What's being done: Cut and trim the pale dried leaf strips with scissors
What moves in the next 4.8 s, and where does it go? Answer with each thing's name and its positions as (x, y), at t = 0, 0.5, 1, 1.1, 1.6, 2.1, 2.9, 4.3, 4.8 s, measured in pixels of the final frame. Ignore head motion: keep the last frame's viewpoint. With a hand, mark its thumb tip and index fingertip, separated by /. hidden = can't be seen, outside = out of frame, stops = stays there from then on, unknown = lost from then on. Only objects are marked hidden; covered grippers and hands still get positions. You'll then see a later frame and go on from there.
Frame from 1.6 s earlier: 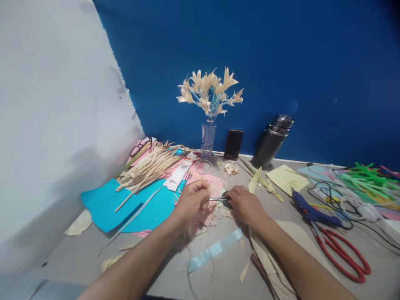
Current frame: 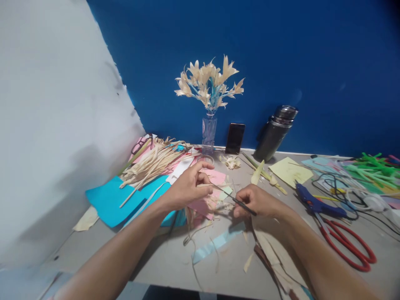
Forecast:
small black-handled scissors: (236, 200) (239, 185) (240, 187) (240, 186) (240, 185) (246, 180) (238, 189) (221, 196) (222, 195)
pale dried leaf strip: (207, 187) (218, 194) (224, 198) (225, 197) (225, 194) (228, 195) (223, 206) (207, 189) (208, 191)
left hand: (213, 190)/(215, 170) (219, 192)/(217, 178) (232, 200)/(224, 203) (232, 201)/(225, 205) (232, 195)/(223, 200) (229, 199)/(222, 201) (225, 207)/(220, 208) (216, 180)/(212, 183) (217, 181)/(213, 183)
right hand: (233, 215)/(242, 213) (228, 198)/(227, 187) (226, 197)/(228, 191) (227, 196)/(229, 191) (226, 195)/(229, 191) (235, 194)/(233, 184) (233, 204)/(232, 197) (212, 207)/(219, 216) (215, 201)/(222, 219)

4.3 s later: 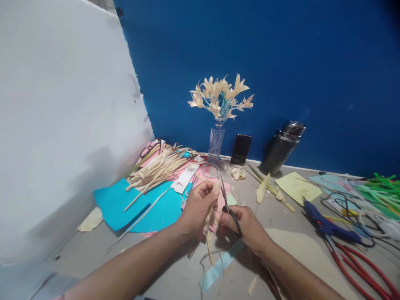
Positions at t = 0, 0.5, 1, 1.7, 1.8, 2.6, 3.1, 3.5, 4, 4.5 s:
small black-handled scissors: (227, 207) (229, 206) (246, 198) (236, 207) (233, 209) (224, 216) (227, 217) (227, 219) (227, 219) (246, 192)
pale dried leaf strip: (214, 198) (215, 200) (229, 209) (221, 185) (222, 189) (209, 217) (213, 221) (213, 222) (213, 217) (222, 207)
left hand: (223, 190)/(219, 193) (225, 191)/(220, 193) (235, 210)/(225, 214) (222, 192)/(215, 195) (223, 195)/(217, 197) (220, 200)/(213, 205) (223, 201)/(218, 204) (221, 201)/(218, 203) (223, 201)/(218, 204) (221, 197)/(225, 200)
right hand: (218, 218)/(224, 228) (222, 212)/(227, 232) (231, 209)/(234, 202) (229, 223)/(235, 220) (227, 224)/(233, 224) (226, 229)/(241, 229) (225, 232)/(242, 233) (225, 233)/(241, 231) (226, 234)/(242, 233) (242, 195)/(234, 203)

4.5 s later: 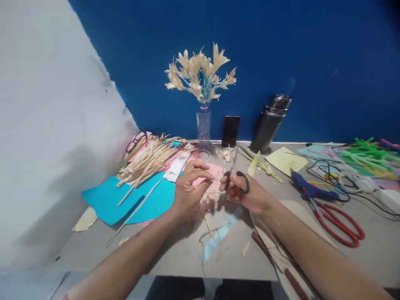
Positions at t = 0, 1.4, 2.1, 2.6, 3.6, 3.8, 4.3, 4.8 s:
small black-handled scissors: (234, 172) (229, 179) (241, 169) (238, 171) (241, 171) (240, 172) (241, 173) (237, 175)
pale dried leaf strip: (212, 188) (220, 196) (221, 196) (223, 189) (225, 187) (223, 190) (223, 188) (223, 192)
left hand: (210, 179)/(214, 181) (224, 187)/(215, 189) (226, 190)/(218, 193) (225, 193)/(219, 193) (222, 188)/(220, 196) (226, 192)/(220, 197) (221, 186)/(219, 188) (224, 194)/(219, 195)
right hand: (229, 175)/(224, 183) (229, 188)/(231, 187) (229, 180)/(233, 179) (227, 182)/(229, 181) (227, 181)/(231, 179) (225, 184)/(229, 181) (225, 183)/(230, 181) (224, 188)/(226, 185)

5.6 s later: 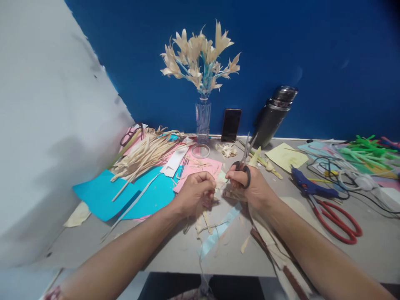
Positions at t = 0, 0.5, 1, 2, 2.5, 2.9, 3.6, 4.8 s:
small black-handled scissors: (243, 163) (238, 170) (234, 170) (237, 173) (236, 174) (235, 174) (238, 171) hidden
left hand: (219, 184)/(213, 186) (222, 188)/(215, 191) (216, 185)/(220, 182) (214, 176)/(215, 185) (218, 186)/(213, 192) (221, 186)/(216, 190) (211, 173)/(214, 180) unknown
right hand: (227, 174)/(230, 177) (222, 183)/(227, 179) (222, 180)/(223, 181) (219, 188)/(225, 182) (219, 194)/(226, 185) (218, 194)/(225, 185) (220, 187)/(226, 182) unknown

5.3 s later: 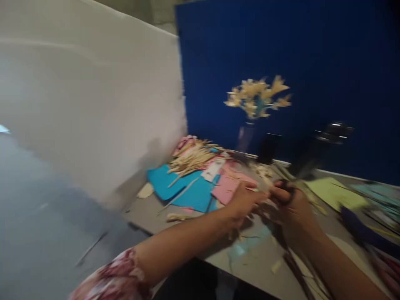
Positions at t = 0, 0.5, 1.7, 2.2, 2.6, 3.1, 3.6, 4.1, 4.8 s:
small black-handled scissors: (289, 185) (288, 182) (292, 182) (287, 181) (280, 187) (272, 194) (272, 196) (277, 189) (295, 181)
pale dried leaf strip: (269, 197) (270, 183) (275, 192) (267, 180) (258, 174) (258, 176) (260, 177) (264, 175) (279, 192)
left hand: (275, 219)/(267, 212) (274, 186)/(267, 186) (282, 192)/(271, 187) (269, 183)/(264, 181) (258, 176)/(254, 175) (258, 178)/(256, 177) (260, 179)/(257, 178) (265, 179)/(259, 178) (281, 191)/(270, 192)
right hand: (262, 187)/(260, 184) (270, 187)/(276, 187) (279, 189)/(278, 188) (275, 185)/(276, 186) unknown

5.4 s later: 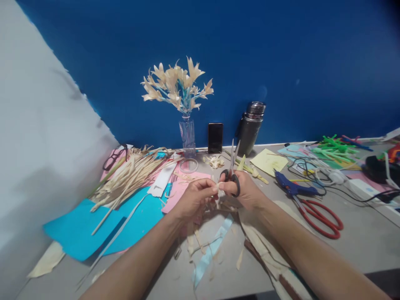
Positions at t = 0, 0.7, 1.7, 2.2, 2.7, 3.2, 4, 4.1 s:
small black-handled scissors: (231, 171) (228, 175) (209, 193) stops
pale dried leaf strip: (219, 190) (214, 182) (194, 172) (193, 170) (193, 169) (197, 172) (198, 176) (198, 176)
left hand: (220, 189)/(215, 192) (218, 185)/(212, 187) (199, 171)/(194, 178) (199, 170)/(194, 178) (199, 169)/(195, 175) (202, 172)/(197, 178) (204, 178)/(198, 181) (204, 179)/(198, 181)
right hand: (218, 184)/(221, 182) (212, 189)/(218, 183) (202, 204)/(211, 215) (202, 204)/(211, 216) (203, 204)/(216, 217) (206, 204)/(215, 216) (205, 202)/(219, 219) (205, 203)/(219, 219)

